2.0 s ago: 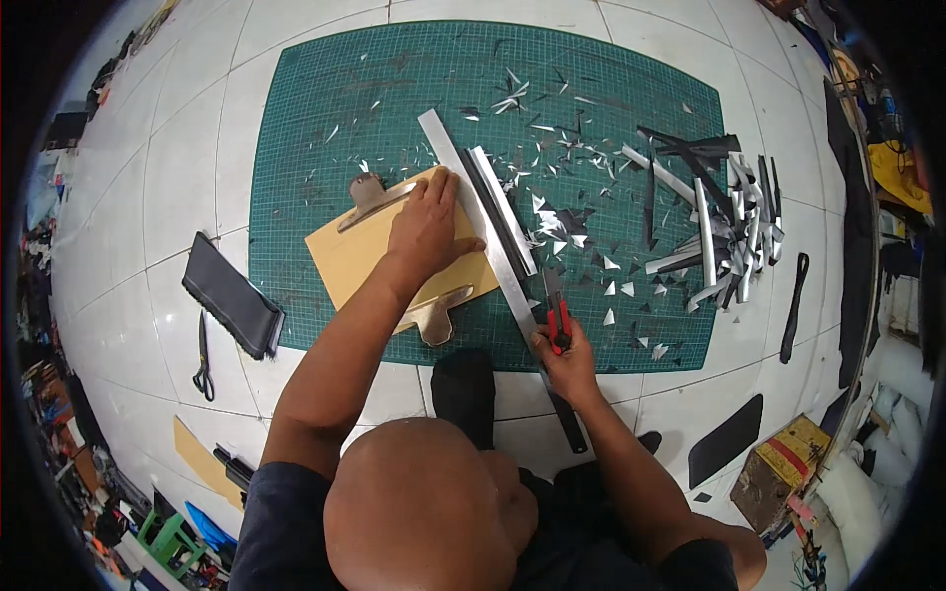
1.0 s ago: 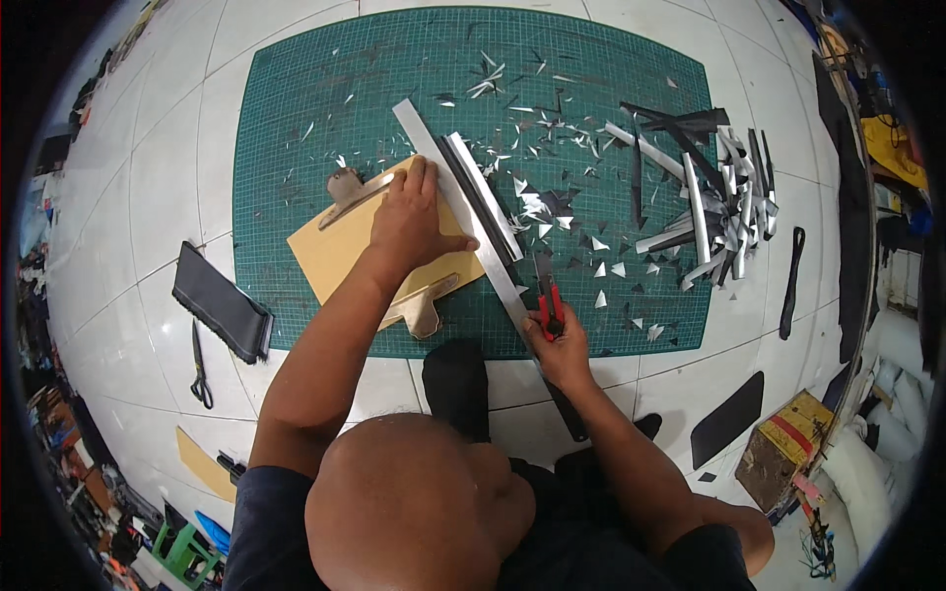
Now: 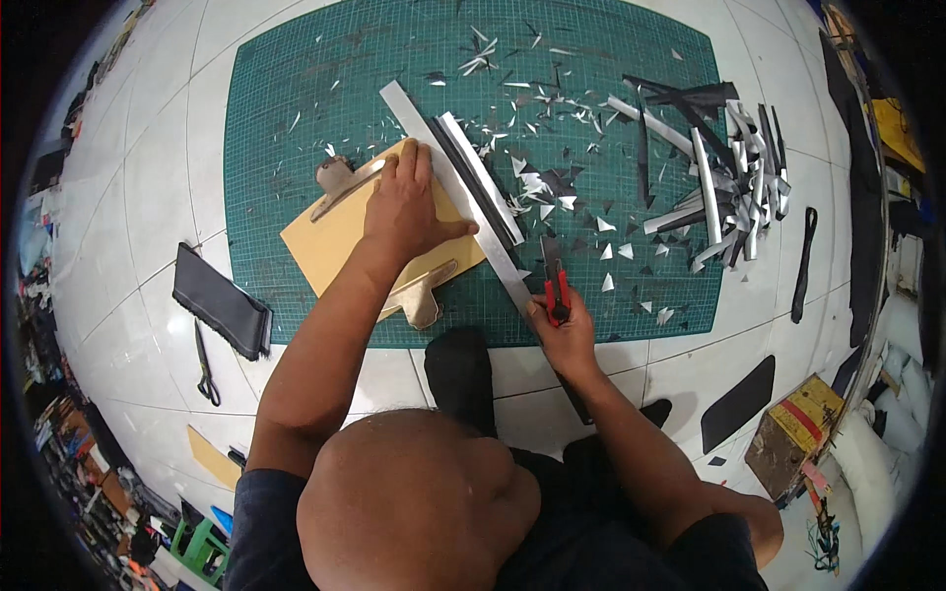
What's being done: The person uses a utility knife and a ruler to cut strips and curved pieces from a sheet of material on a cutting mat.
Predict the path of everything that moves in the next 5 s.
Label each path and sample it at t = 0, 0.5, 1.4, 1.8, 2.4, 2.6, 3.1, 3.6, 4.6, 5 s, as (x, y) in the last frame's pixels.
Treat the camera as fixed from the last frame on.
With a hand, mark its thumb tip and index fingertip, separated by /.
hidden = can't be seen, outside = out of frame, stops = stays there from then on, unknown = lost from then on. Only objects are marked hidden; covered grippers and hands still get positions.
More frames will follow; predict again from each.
red utility knife: (556, 287) (568, 260) (446, 145) (505, 248) (543, 288) (492, 178) (468, 166) (448, 148) (559, 244) (537, 155)
left hand: (467, 225)/(421, 141) (469, 227)/(420, 143) (452, 212)/(426, 142) (469, 229)/(422, 146) (466, 227)/(418, 144) (468, 225)/(425, 144) (468, 224)/(424, 146) (462, 220)/(423, 143) (467, 225)/(422, 143) (474, 227)/(424, 143)
right hand: (531, 301)/(541, 293) (542, 277)/(562, 274) (462, 173)/(470, 164) (521, 284)/(531, 262) (549, 326)/(563, 305) (483, 214)/(500, 207) (480, 199)/(492, 181) (461, 185)/(474, 164) (547, 287)/(552, 266) (514, 183)/(518, 172)

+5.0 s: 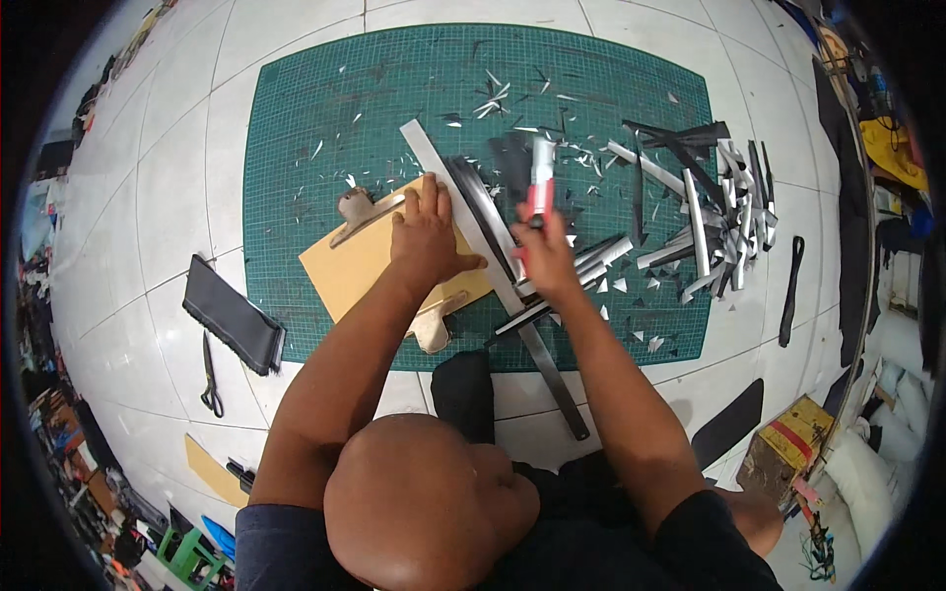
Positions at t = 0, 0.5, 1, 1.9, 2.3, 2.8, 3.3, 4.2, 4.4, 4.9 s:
red utility knife: (540, 195) (463, 191) (465, 200) (521, 284) (607, 224) (455, 193) (505, 271) (543, 187) (552, 191) (468, 200)
left hand: (479, 260)/(436, 179) (462, 242)/(439, 180) (465, 252)/(433, 178) (477, 262)/(435, 181) (474, 263)/(433, 181) (463, 249)/(432, 182) (476, 263)/(438, 181) stops
right hand: (518, 221)/(522, 210) (466, 225)/(481, 214) (479, 238)/(489, 223) (514, 288)/(519, 277) (587, 235)/(597, 230) (470, 225)/(478, 212) (519, 302)/(528, 289) (528, 209)/(539, 196) (537, 218)/(554, 210) (480, 225)/(492, 207)

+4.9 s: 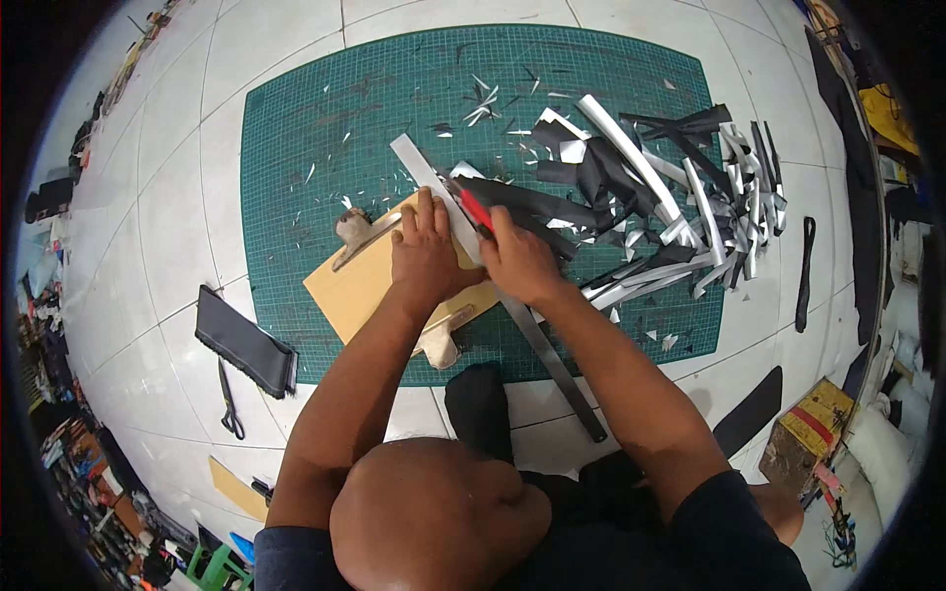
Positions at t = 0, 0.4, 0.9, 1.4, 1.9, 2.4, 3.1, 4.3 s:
red utility knife: (473, 208) (505, 234) (543, 323) (626, 297) (590, 302) (569, 291) (545, 254) (525, 318)
long steel ruler: (503, 291) (505, 287) (504, 290) (592, 274) (586, 255) (586, 255) (586, 255) (489, 281)
metal bulldog clip: (439, 341) (439, 341) (439, 341) (436, 332) (442, 295) (446, 303) stops
metal bulldog clip: (355, 232) (355, 232) (355, 232) (377, 218) (334, 245) (320, 283) stops
left hand: (483, 272)/(436, 193) (485, 271)/(437, 192) (480, 262)/(436, 190) (385, 217)/(355, 192) (345, 241)/(314, 244) (440, 226)/(418, 196) (444, 219)/(415, 197) (438, 235)/(426, 191)
right hand: (486, 234)/(498, 214) (521, 249)/(531, 232) (540, 333)/(565, 324) (605, 308)/(630, 311) (578, 315)/(593, 305) (559, 309)/(574, 292) (533, 279)/(558, 272) (522, 338)/(530, 315)

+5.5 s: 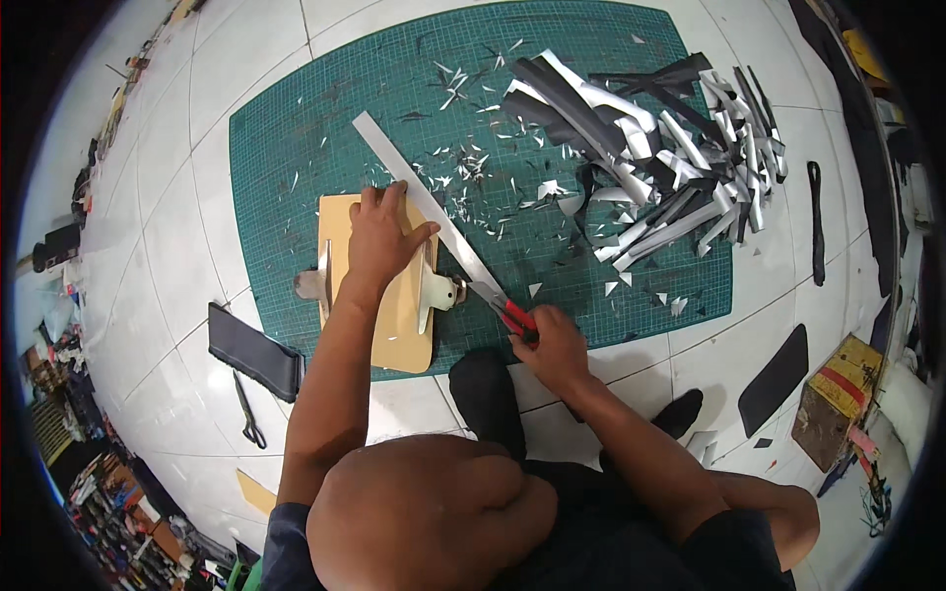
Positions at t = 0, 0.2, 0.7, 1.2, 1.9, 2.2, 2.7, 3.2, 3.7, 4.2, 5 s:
red utility knife: (514, 318) (514, 319) (478, 238) (451, 217) (455, 218) (469, 244) (458, 223) (478, 247) (456, 220) (510, 284) (559, 248)
long steel ruler: (475, 267) (473, 267) (470, 264) (466, 257) (467, 255) (467, 261) (469, 259) (470, 264) (465, 258) (479, 272) (554, 202)
left hand: (436, 224)/(403, 180) (433, 224)/(403, 180) (434, 228)/(403, 181) (434, 229)/(403, 179) (436, 227)/(405, 178) (433, 227)/(403, 179) (435, 227)/(403, 180) (433, 226)/(400, 179) (434, 226)/(403, 176) (436, 222)/(400, 179) (342, 228)/(296, 225)
right hand: (515, 335)/(532, 318) (515, 335)/(530, 319) (490, 275)/(502, 256) (474, 249)/(475, 232) (473, 249)/(478, 233) (492, 270)/(493, 254) (476, 252)/(482, 238) (499, 278)/(503, 261) (480, 257)/(483, 243) (510, 312)/(533, 290) (553, 269)/(570, 254)

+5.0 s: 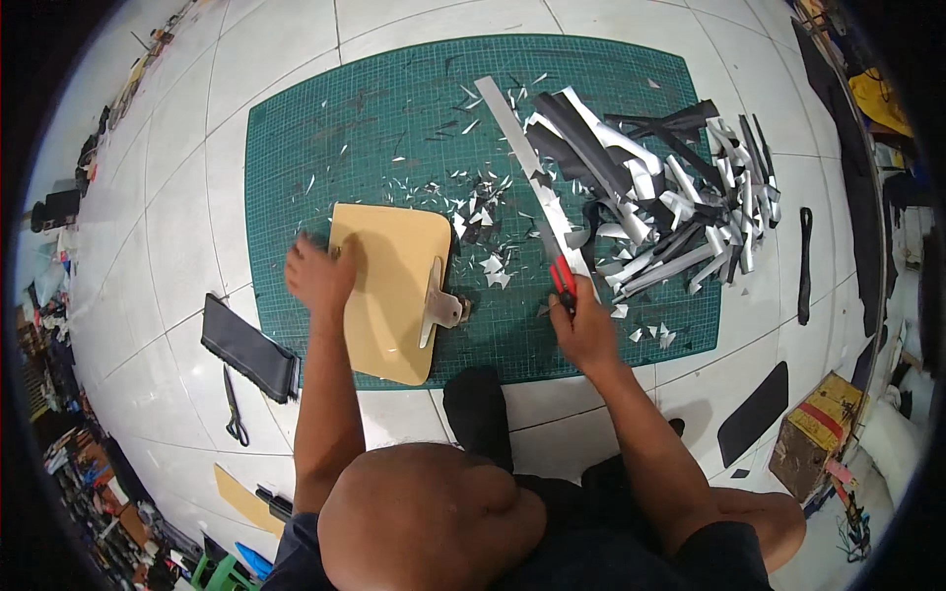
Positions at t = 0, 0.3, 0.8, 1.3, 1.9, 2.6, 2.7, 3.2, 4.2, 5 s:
red utility knife: (562, 276) (485, 246) (545, 247) (555, 257) (555, 257) (554, 252) (556, 253) (512, 293) (488, 272) (500, 283)
metal bulldog clip: (442, 306) (442, 306) (442, 306) (445, 303) (431, 333) (437, 333) (437, 333) (406, 343) stops
metal bulldog clip: (327, 276) (329, 272) (323, 251) stops
left hand: (351, 236)/(306, 227) (336, 265)/(309, 260) (404, 288)/(387, 228) (405, 292)/(389, 226) (400, 291)/(384, 229) (359, 236)/(314, 223) (360, 245)/(318, 232) (378, 232)/(350, 193) (453, 248)/(408, 206) (451, 250)/(406, 208)
right hand: (554, 296)/(570, 283) (480, 267)/(491, 260) (543, 269)/(560, 252) (449, 316)/(465, 297) (439, 336)/(459, 328) (554, 275)/(569, 253) (559, 273)/(571, 256) (505, 310)/(520, 293) (492, 293)/(508, 280) (511, 308)/(527, 298)

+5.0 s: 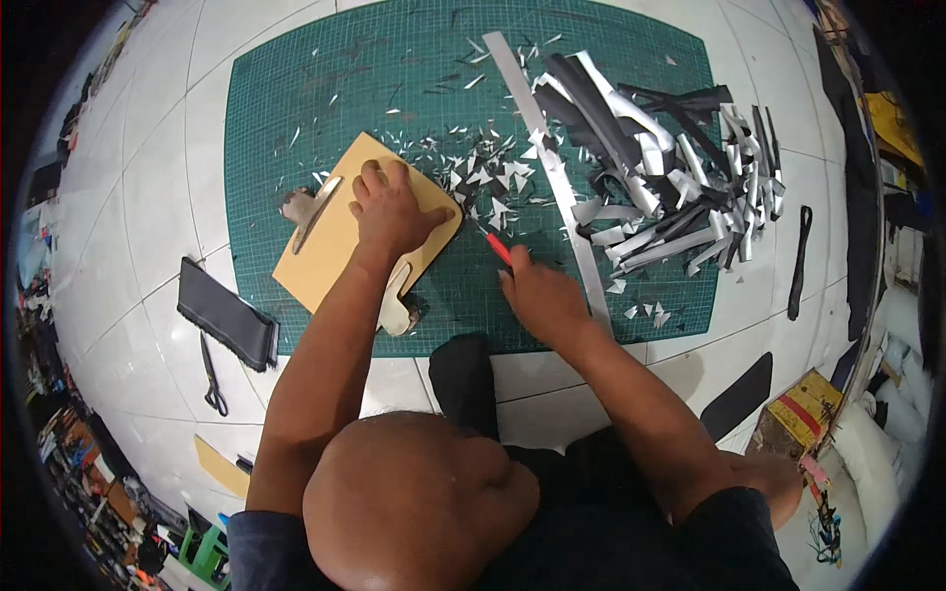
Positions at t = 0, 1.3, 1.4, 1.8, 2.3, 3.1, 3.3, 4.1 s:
red utility knife: (498, 248) (490, 234) (484, 235) (500, 250) (483, 235) (503, 236) (485, 225) (484, 225)
right hand: (507, 275)/(524, 265) (492, 258)/(509, 252) (488, 256)/(505, 251) (507, 279)/(522, 269) (485, 257)/(502, 251) (500, 257)/(520, 251) (487, 248)/(506, 239) (488, 247)/(503, 239)

